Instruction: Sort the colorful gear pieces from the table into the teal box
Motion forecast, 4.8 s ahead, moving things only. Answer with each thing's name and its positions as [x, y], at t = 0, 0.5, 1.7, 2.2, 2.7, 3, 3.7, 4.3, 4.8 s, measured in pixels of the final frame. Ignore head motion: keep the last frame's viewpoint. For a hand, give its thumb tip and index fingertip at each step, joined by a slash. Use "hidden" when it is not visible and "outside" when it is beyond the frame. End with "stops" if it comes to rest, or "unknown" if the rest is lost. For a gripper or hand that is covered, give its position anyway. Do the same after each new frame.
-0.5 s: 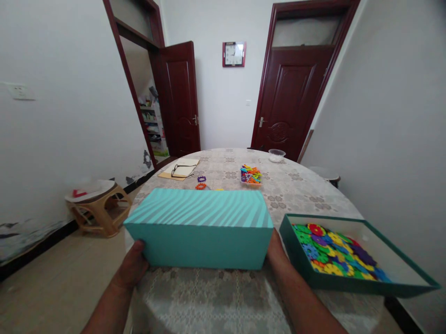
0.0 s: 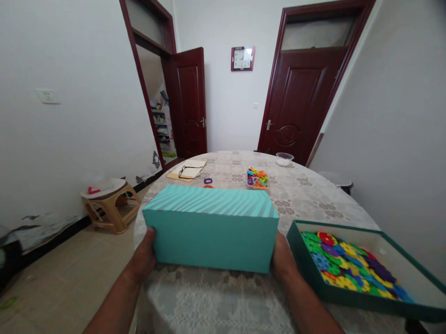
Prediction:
light teal striped box: [211, 227] [216, 212] [218, 199] [221, 194] [224, 191] [226, 182] [232, 168] [258, 170] [219, 224]
left hand: [152, 222]/[162, 216] [171, 198]/[179, 200] [169, 194]/[183, 193] [170, 187]/[181, 186] unknown
right hand: [267, 225]/[260, 230] [262, 221]/[259, 210] [255, 198]/[253, 197] [260, 192]/[255, 190] [266, 191]/[259, 189] [270, 187]/[261, 184] [282, 181]/[273, 174] [328, 195]/[321, 172] [322, 297]/[324, 204]

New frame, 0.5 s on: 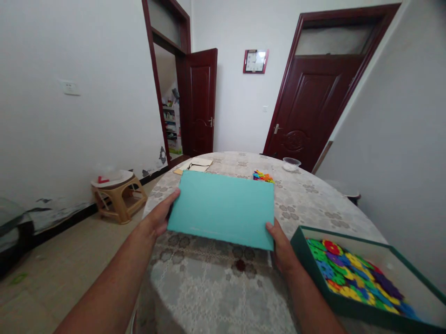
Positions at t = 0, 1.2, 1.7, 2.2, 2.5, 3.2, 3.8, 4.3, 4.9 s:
light teal striped box: [223, 210] [227, 197] [231, 193] [234, 190] [237, 181] [245, 167] [272, 171] [228, 217] [225, 209]
left hand: [181, 192]/[187, 195] [178, 188]/[191, 189] [180, 182]/[190, 182] unknown
right hand: [268, 223]/[264, 213] [262, 200]/[259, 199] [268, 194]/[263, 192] [274, 194]/[266, 192] [279, 190]/[269, 186] [292, 185]/[282, 177] [342, 202]/[334, 180] [331, 299]/[338, 210] [349, 239]/[363, 206]

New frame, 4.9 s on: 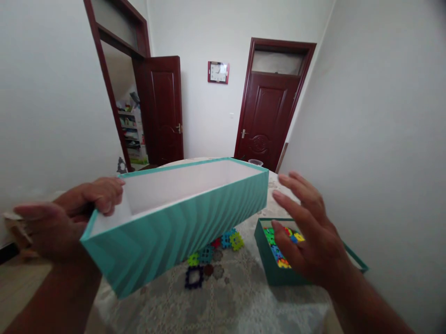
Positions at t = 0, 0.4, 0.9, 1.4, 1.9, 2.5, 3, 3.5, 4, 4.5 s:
light teal striped box: [181, 218] [223, 191] [279, 171] [284, 194] [276, 197] stops
pile of colorful gear pieces: [213, 250] [213, 250] [213, 250] [213, 250] [213, 250] [213, 250] [181, 218] [181, 210] [180, 213] [184, 217]
left hand: [17, 189]/[103, 211] [111, 178]/[160, 198] [209, 178]/[210, 169] [173, 236]/[177, 230] [172, 243]/[174, 238] [173, 250]/[170, 231] [179, 244]/[169, 223] [187, 218]/[176, 206] [181, 217]/[173, 206] [190, 231]/[183, 218]
right hand: [276, 223]/[272, 196] [269, 200]/[256, 176] [296, 188]/[295, 186] [295, 205]/[291, 202] [287, 205]/[284, 204] [275, 207]/[271, 195] [197, 243]/[198, 223] [190, 219]/[196, 208] [192, 204]/[197, 195] [202, 212]/[206, 210]

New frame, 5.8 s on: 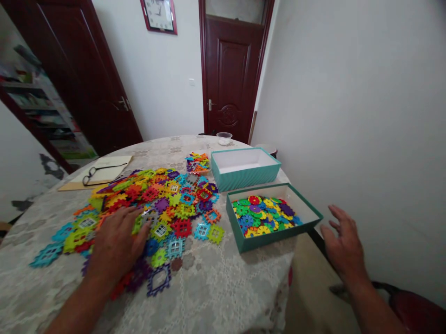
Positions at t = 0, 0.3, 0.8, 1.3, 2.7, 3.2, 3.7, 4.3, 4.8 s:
dark green box: [270, 215] [272, 216] [273, 215] [274, 216] [143, 191] [143, 181] [148, 169] [161, 158] [154, 162]
left hand: [150, 224]/[148, 212] [223, 256]/[226, 220] [233, 253]/[239, 214] [228, 242]/[239, 224] [75, 205]/[80, 186] [64, 184]/[98, 186] [104, 205]/[104, 194] [97, 211]/[111, 203] [81, 215]/[102, 206]
right hand: [322, 223]/[329, 207] [318, 216]/[310, 212] [314, 214]/[305, 216] [320, 215]/[313, 220] [178, 186]/[177, 173] [179, 170]/[178, 168] [185, 162]/[181, 165] [199, 159]/[196, 159] [196, 164]/[191, 167]

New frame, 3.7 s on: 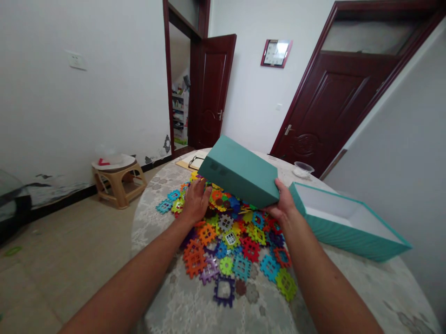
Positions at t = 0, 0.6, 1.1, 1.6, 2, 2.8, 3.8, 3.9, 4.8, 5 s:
dark green box: [240, 173] [258, 169] [252, 169] [243, 174] [248, 229] hidden [355, 266] [360, 273] stops
pile of colorful gear pieces: [226, 232] [226, 232] [226, 232] [226, 232] [226, 232] [226, 232] [226, 232] [226, 232] [228, 220] [228, 223]
left hand: [210, 188]/[208, 179] [207, 191]/[212, 189] [204, 191]/[210, 188] [177, 171]/[196, 175] [206, 205]/[217, 211] [307, 321]/[307, 296] [192, 252]/[193, 238] [191, 257]/[190, 235] [211, 296]/[202, 242] [215, 301]/[203, 242]
right hand: [275, 180]/[268, 181] [298, 185]/[289, 182] [291, 189]/[280, 188] [292, 185]/[284, 182] [342, 270]/[325, 228] unknown

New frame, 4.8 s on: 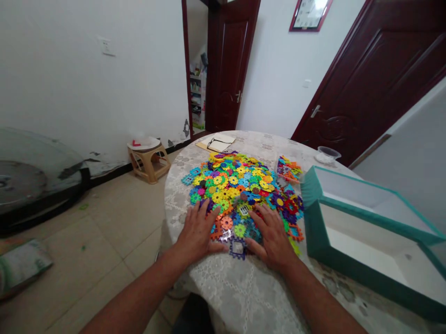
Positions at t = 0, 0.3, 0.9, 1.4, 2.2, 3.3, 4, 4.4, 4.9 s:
pile of colorful gear pieces: [240, 193] [240, 195] [242, 195] [249, 192] [253, 191] [247, 189] stops
left hand: [224, 249]/[218, 210] [227, 253]/[218, 210] [231, 260]/[226, 211] [234, 247]/[231, 212] [241, 242]/[239, 209] [245, 208]/[247, 195] [247, 173]/[247, 164] [251, 163]/[246, 159] [257, 187]/[254, 181]
right hand: [247, 239]/[249, 214] [240, 258]/[237, 226] [250, 248]/[259, 220] [244, 252]/[248, 225] [248, 246]/[250, 220] [253, 242]/[250, 224] [253, 239]/[250, 227] unknown

